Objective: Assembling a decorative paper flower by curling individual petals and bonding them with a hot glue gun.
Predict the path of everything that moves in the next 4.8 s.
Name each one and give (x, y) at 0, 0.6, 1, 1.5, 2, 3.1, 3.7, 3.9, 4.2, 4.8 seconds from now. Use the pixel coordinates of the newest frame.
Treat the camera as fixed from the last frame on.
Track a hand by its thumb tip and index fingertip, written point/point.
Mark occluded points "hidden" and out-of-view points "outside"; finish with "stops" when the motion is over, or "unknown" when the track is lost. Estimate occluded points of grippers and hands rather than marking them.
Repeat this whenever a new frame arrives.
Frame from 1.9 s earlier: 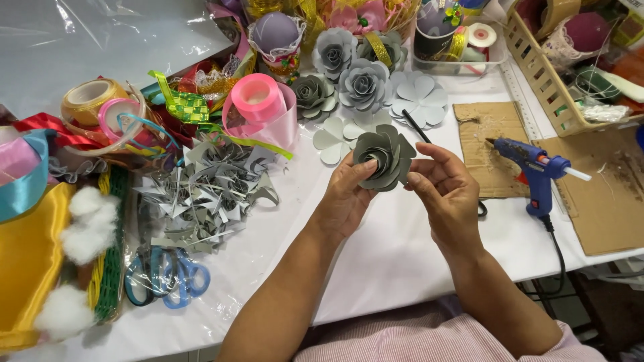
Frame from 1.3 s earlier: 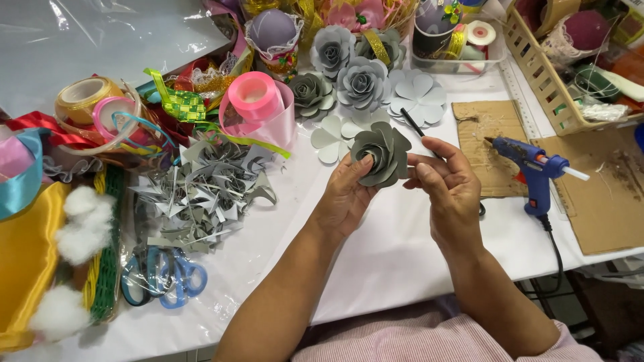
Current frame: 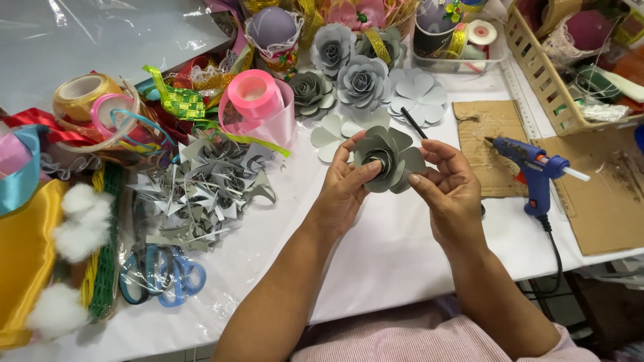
dark gray paper rose: (385, 160) (356, 142) (287, 123) (332, 170) (315, 160) stops
gray six-petal paper cutout: (366, 120) (363, 129) (362, 134) (368, 114) (330, 133) (354, 149) (353, 154) (357, 160) (364, 171) (351, 159)
black pencil: (417, 126) (417, 126) (417, 126) (417, 126) (419, 133) (375, 153) (388, 119) (419, 106) (384, 161) (365, 139)
left hand: (379, 165)/(368, 136) (356, 150)/(348, 128) (282, 123)/(279, 115) (339, 168)/(306, 133) (338, 137)/(330, 140) (357, 153)/(326, 121) (355, 154)/(313, 126) (349, 157)/(309, 113) (363, 170)/(324, 111) (353, 158)/(313, 113)
right hand: (412, 178)/(426, 144) (435, 167)/(435, 139) (382, 155)/(368, 144) (388, 133)/(383, 130) (404, 140)/(410, 125) (385, 158)/(374, 141) (407, 127)/(397, 113) (429, 118)/(417, 104) (395, 162)/(376, 150) (390, 143)/(367, 131)

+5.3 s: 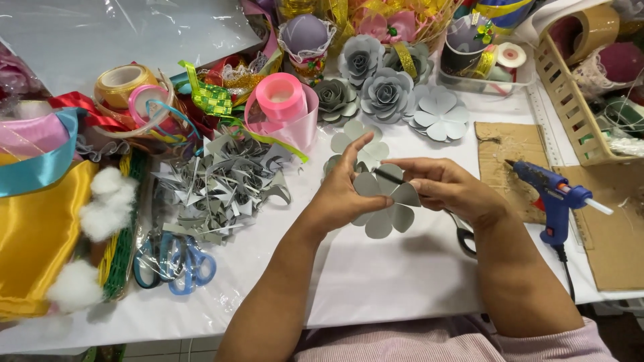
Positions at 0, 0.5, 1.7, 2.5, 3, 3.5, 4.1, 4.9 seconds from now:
gray six-petal paper cutout: (387, 200) (379, 168) (378, 172) (391, 204) (382, 170) (378, 172) (384, 182) (376, 168)
black pencil: (401, 181) (395, 165) (394, 167) (411, 185) (398, 165) (399, 143) (389, 173) (439, 127)
left hand: (383, 201)/(364, 132) (378, 171)/(340, 123) (383, 174)/(345, 123) (391, 210)/(378, 142) (378, 172)/(346, 131) (371, 171)/(338, 128) (381, 184)/(355, 131) (373, 168)/(350, 131)
right hand: (412, 184)/(387, 164) (407, 172)/(388, 157) (405, 175)/(387, 157) (416, 186)/(391, 166) (408, 173)/(390, 156) (420, 147)/(406, 136) (404, 180)/(385, 170) (446, 133)/(433, 121)

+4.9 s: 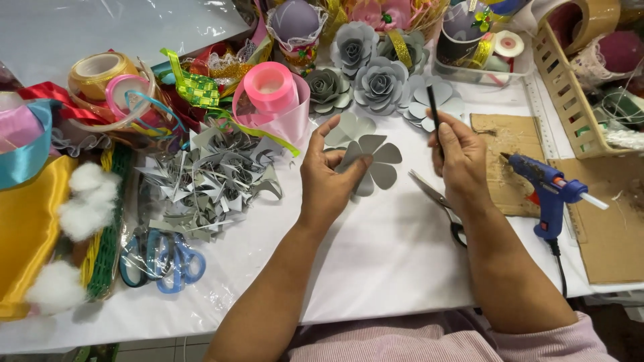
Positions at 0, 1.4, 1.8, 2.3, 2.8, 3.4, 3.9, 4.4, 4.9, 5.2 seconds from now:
dark gray paper rose: (336, 167) (336, 167) (332, 177) (364, 152) (395, 150) (403, 153) (408, 155) (408, 158) (399, 151) (392, 148)
gray six-petal paper cutout: (370, 163) (297, 120) (278, 111) (299, 113) (371, 144) (375, 148) (376, 149) (375, 152) (370, 146) (364, 153)
left hand: (367, 163)/(343, 124) (281, 125)/(273, 114) (260, 117)/(254, 105) (289, 125)/(279, 103) (354, 164)/(362, 123) (351, 192)/(361, 127) (347, 193)/(368, 134) (341, 187)/(368, 135) (337, 165)/(360, 129) (328, 139)/(366, 127)
right hand: (443, 126)/(429, 113) (447, 139)/(450, 119) (342, 195)/(330, 155) (363, 165)/(384, 124) (388, 178)/(422, 136) (386, 190)/(421, 153) (384, 191)/(419, 156) (387, 193)/(415, 166) (381, 179)/(403, 148) (377, 171)/(396, 139)

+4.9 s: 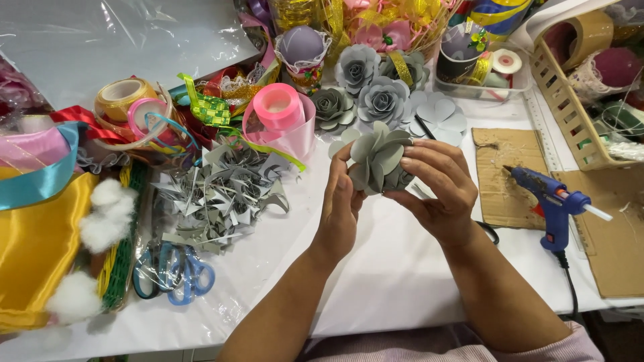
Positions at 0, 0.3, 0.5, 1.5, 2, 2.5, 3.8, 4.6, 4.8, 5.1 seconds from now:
dark gray paper rose: (394, 163) (390, 160) (390, 162) (399, 162) (396, 160) (391, 157) (367, 161) (353, 164) (362, 166) (378, 169)
gray six-petal paper cutout: (370, 159) (366, 166) (365, 168) (376, 170) (372, 169) (367, 164) (377, 136) (370, 138) (376, 140) (369, 143)
left hand: (339, 177)/(361, 143) (331, 153)/(368, 141) (329, 154)/(369, 147) (325, 151)/(378, 154) (321, 150)/(380, 151) (334, 155)/(378, 140) (370, 173)/(356, 134) (346, 175)/(345, 136) (362, 183)/(355, 138) (388, 190)/(369, 144)
right hand: (381, 190)/(402, 161) (379, 182)/(396, 152) (380, 184)/(396, 152) (400, 168)/(406, 136) (395, 170)/(405, 139) (381, 179)/(400, 141) (394, 205)/(447, 153) (416, 192)/(422, 168) (413, 198)/(419, 178) (381, 192)/(402, 168)

